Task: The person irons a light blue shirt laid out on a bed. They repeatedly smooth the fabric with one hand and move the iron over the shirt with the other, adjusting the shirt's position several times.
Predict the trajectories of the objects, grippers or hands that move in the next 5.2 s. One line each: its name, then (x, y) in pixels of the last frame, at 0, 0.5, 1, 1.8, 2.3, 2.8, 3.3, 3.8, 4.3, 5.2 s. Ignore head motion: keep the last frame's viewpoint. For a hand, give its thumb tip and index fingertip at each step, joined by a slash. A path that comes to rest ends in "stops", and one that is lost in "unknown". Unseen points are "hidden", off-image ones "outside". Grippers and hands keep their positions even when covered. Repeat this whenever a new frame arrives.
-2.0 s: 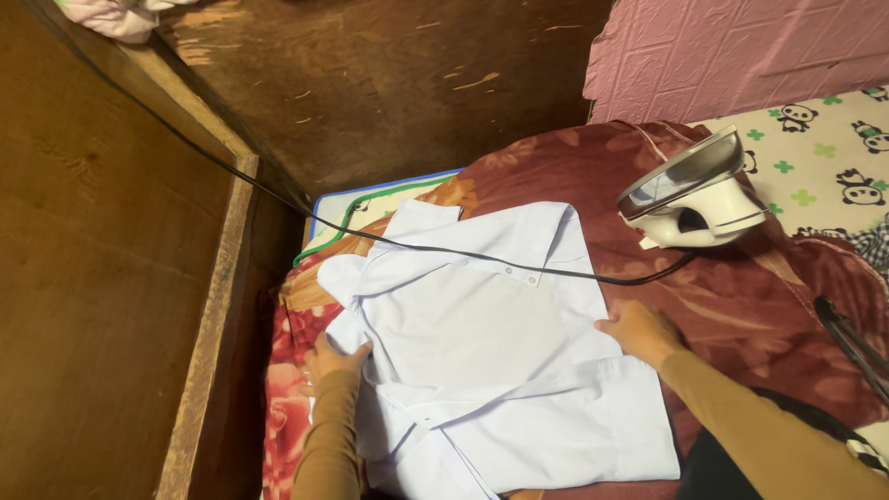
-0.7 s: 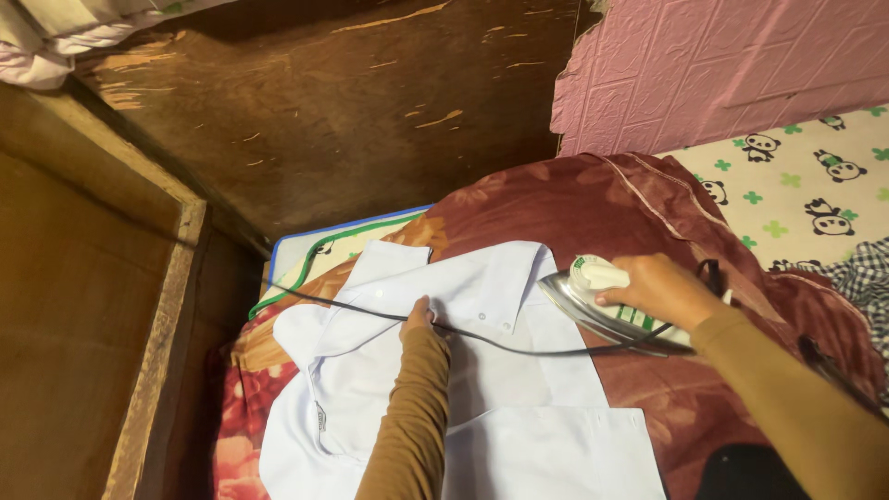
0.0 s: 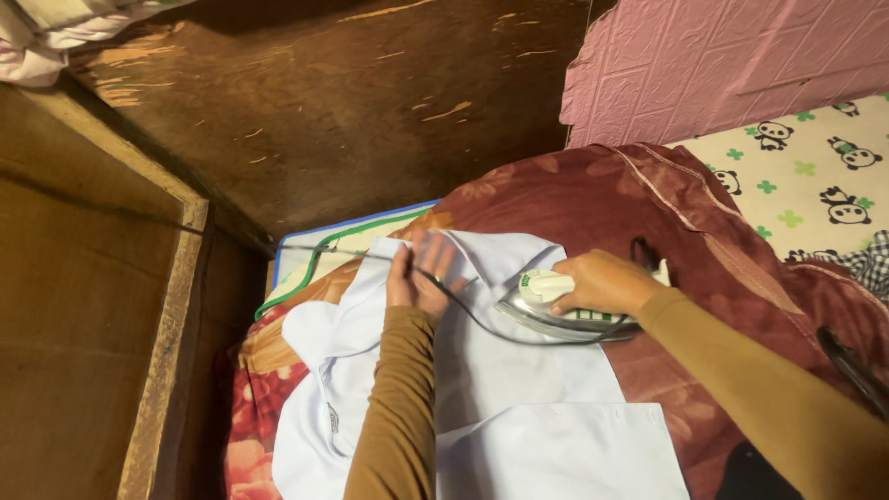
white corded clothes iron: (572, 306) (547, 308) (596, 297) (575, 290) (484, 291) (565, 282) (443, 303) (581, 284) (455, 312) (569, 294)
left hand: (404, 250)/(421, 236) (425, 263)/(432, 268) (414, 271)/(420, 258) (418, 301)/(406, 292) (408, 318)/(387, 305) (403, 315)/(375, 307) (390, 323)/(370, 316) (383, 347)/(370, 328) (323, 409)/(281, 408) (297, 400)/(287, 400)
right hand: (556, 312)/(560, 288) (522, 314)/(523, 289) (567, 286)/(579, 268) (547, 284)/(551, 261) (458, 297)/(466, 275) (535, 284)/(537, 257) (422, 316)/(422, 287) (549, 279)/(553, 256) (432, 327)/(433, 293) (541, 294)/(544, 271)

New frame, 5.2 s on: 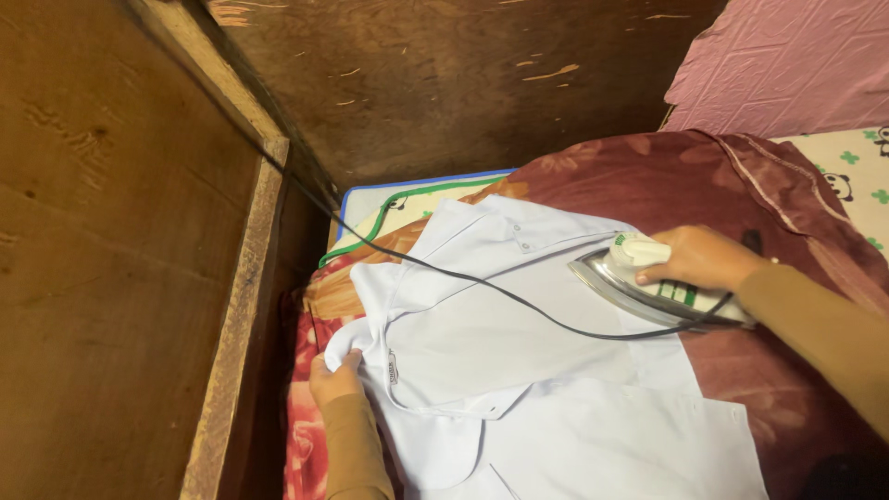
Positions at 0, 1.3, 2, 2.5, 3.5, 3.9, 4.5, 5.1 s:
light blue shirt: (528, 361) (532, 357) (522, 379) (529, 363) (527, 364) (537, 367) (556, 386) (518, 364)
white corded clothes iron: (660, 285) (688, 311) (484, 336) (691, 326) (621, 327) (689, 339) (684, 364) (721, 377)
left hand: (357, 353)/(346, 352) (380, 358)/(367, 366) (373, 362)/(356, 359) (369, 360)/(352, 359) (352, 359)/(322, 352) (629, 422)/(634, 401) outside (394, 395)/(365, 415)
right hand: (635, 280)/(637, 257) (665, 320)/(658, 285) (468, 351)/(471, 314) (669, 327)/(667, 302) (591, 331)/(592, 304) (671, 345)/(663, 315) (669, 378)/(651, 345) (720, 400)/(687, 362)

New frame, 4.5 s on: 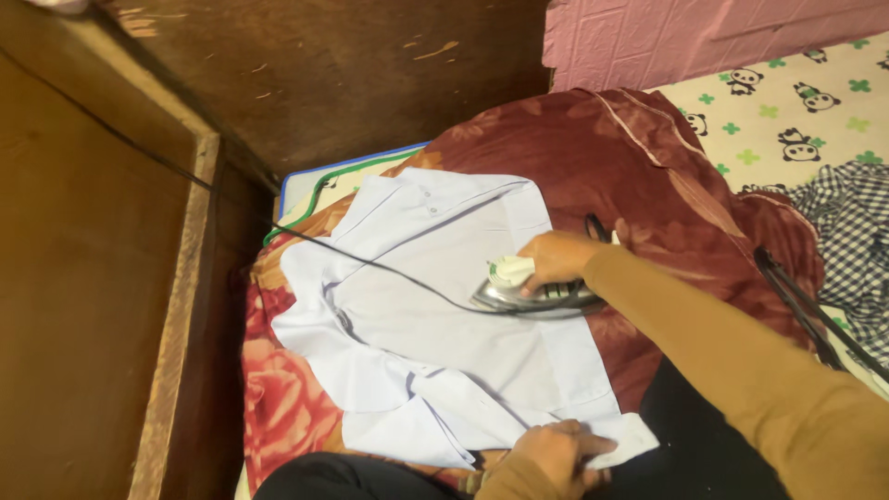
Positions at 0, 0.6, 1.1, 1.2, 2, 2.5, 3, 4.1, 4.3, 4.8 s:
light blue shirt: (444, 319) (446, 323) (438, 294) (452, 367) (444, 320) (453, 357) (443, 314) (440, 323) (431, 325) (431, 317)
white corded clothes iron: (542, 286) (567, 291) (439, 327) (406, 336) (542, 283) (374, 321) (523, 259) (478, 265) (545, 262) (573, 328)
left hand: (601, 474)/(608, 441) (335, 362)/(316, 386) (338, 363)/(323, 374) (335, 365)/(311, 377) (339, 358)/(310, 376) (336, 359)/(316, 374) (338, 357)/(323, 370) (332, 362)/(312, 377) (322, 366)/(285, 381) (541, 423)/(552, 402)
right hand: (528, 297)/(519, 276) (565, 308)/(545, 285) (428, 340)/(422, 317) (397, 351)/(396, 328) (519, 292)/(520, 266) (359, 334)/(359, 305) (498, 262)/(503, 244) (455, 268)/(461, 246) (522, 255)/(528, 236) (557, 337)/(548, 315)

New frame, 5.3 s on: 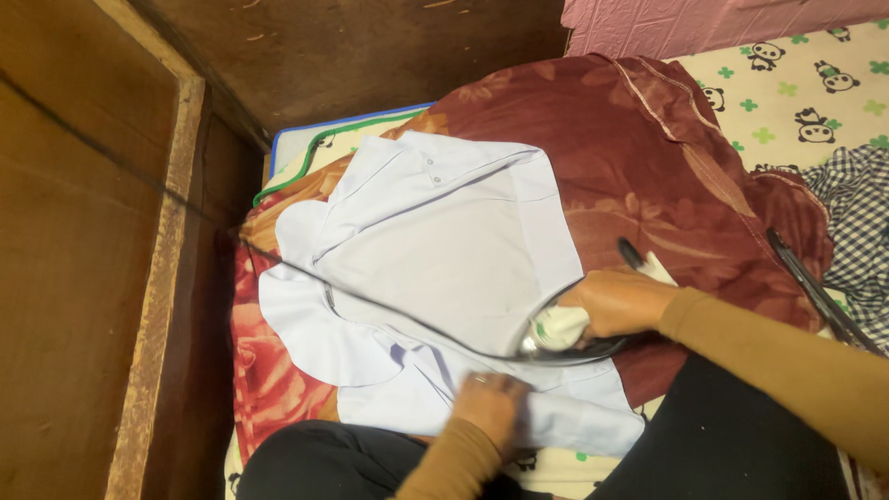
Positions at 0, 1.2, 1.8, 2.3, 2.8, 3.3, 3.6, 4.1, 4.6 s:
light blue shirt: (438, 285) (443, 297) (437, 293) (439, 299) (434, 293) (440, 301) (432, 295) (435, 290) (438, 303)
white corded clothes iron: (586, 322) (565, 342) (467, 361) (583, 342) (455, 355) (561, 349) (537, 334) (445, 350) (619, 275)
left hand: (524, 418)/(520, 392) (441, 427)/(451, 402) (445, 418)/(447, 408) (445, 422)/(446, 415) (445, 422)/(446, 410) (444, 422)/(444, 411) (443, 418)/(443, 406) stops
right hand: (580, 343)/(568, 320) (549, 364)/(528, 335) (446, 382)/(436, 349) (568, 363)/(549, 332) (430, 375)/(425, 342) (547, 369)/(521, 341) (511, 348)/(505, 316) (420, 366)/(414, 343) (591, 273)/(598, 249)

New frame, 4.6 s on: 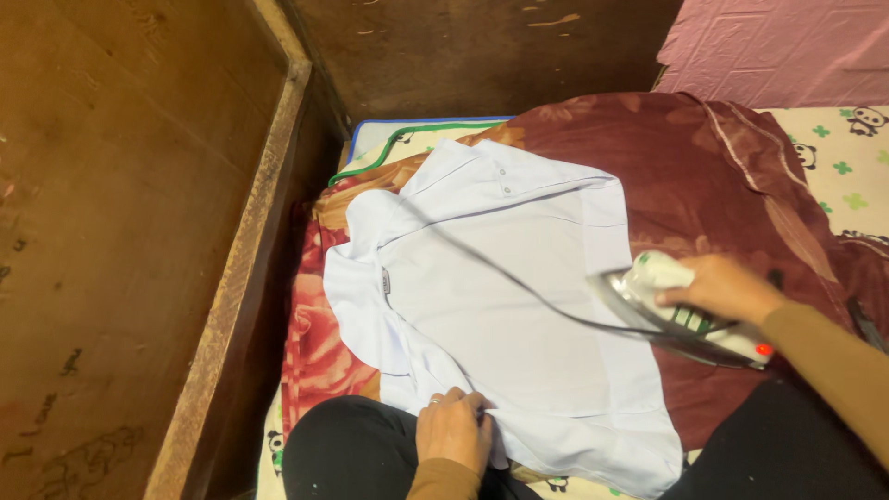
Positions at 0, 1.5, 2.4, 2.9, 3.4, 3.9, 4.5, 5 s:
light blue shirt: (493, 306) (489, 297) (491, 288) (493, 301) (490, 296) (487, 291) (489, 272) (481, 264)
white corded clothes iron: (681, 308) (712, 242) (742, 135) stops
left hand: (485, 416)/(485, 403) (482, 417)/(483, 383) (399, 357)/(416, 319) (397, 322)/(400, 306) (376, 307)/(377, 294) (393, 299)/(357, 277) (349, 249)/(334, 249) (403, 248)/(374, 222)
right hand: (650, 302)/(660, 280) (700, 232)/(726, 217) (717, 194)/(748, 175) (633, 412)/(615, 390) (637, 363)/(641, 331) (640, 297)/(657, 288) (605, 252)/(623, 250) (621, 262)/(636, 259)

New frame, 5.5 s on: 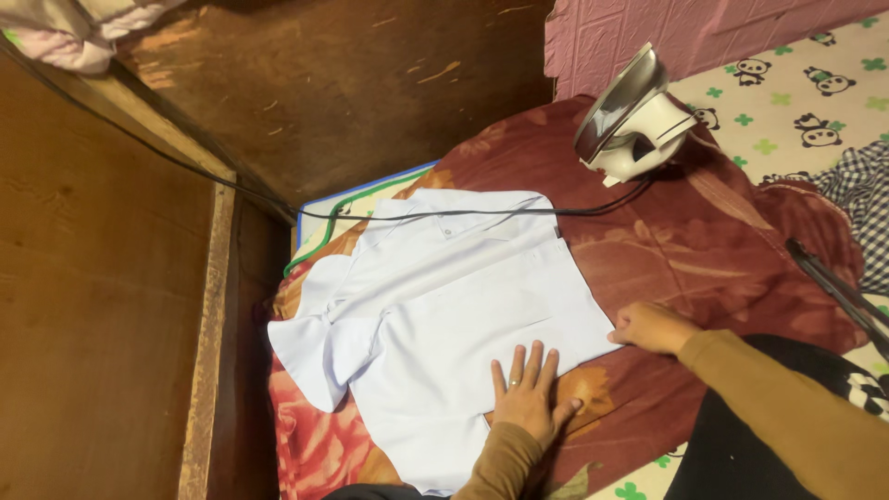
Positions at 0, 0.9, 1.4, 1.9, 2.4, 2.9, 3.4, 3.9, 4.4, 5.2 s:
white corded clothes iron: (633, 125) (633, 125) (633, 125) (633, 125) (633, 125) (633, 125) (622, 107) (740, 28) (630, 270) (523, 353)
left hand: (575, 406)/(549, 352) (534, 337)/(509, 309) (379, 287)/(369, 270) (327, 270)/(314, 265) (370, 286)/(361, 271) (466, 387)/(443, 340) (426, 315)/(420, 304) (389, 132)/(410, 125) (364, 277)/(381, 274) (334, 408)/(360, 393)
right hand: (610, 337)/(629, 339) (570, 264)/(568, 251) (529, 210)/(538, 195) (494, 179)/(497, 168) (560, 255)/(566, 243) (606, 298)/(627, 285) (632, 106)/(638, 91) (754, 49)/(756, 39) (627, 265)/(624, 233) (506, 375)/(500, 338)

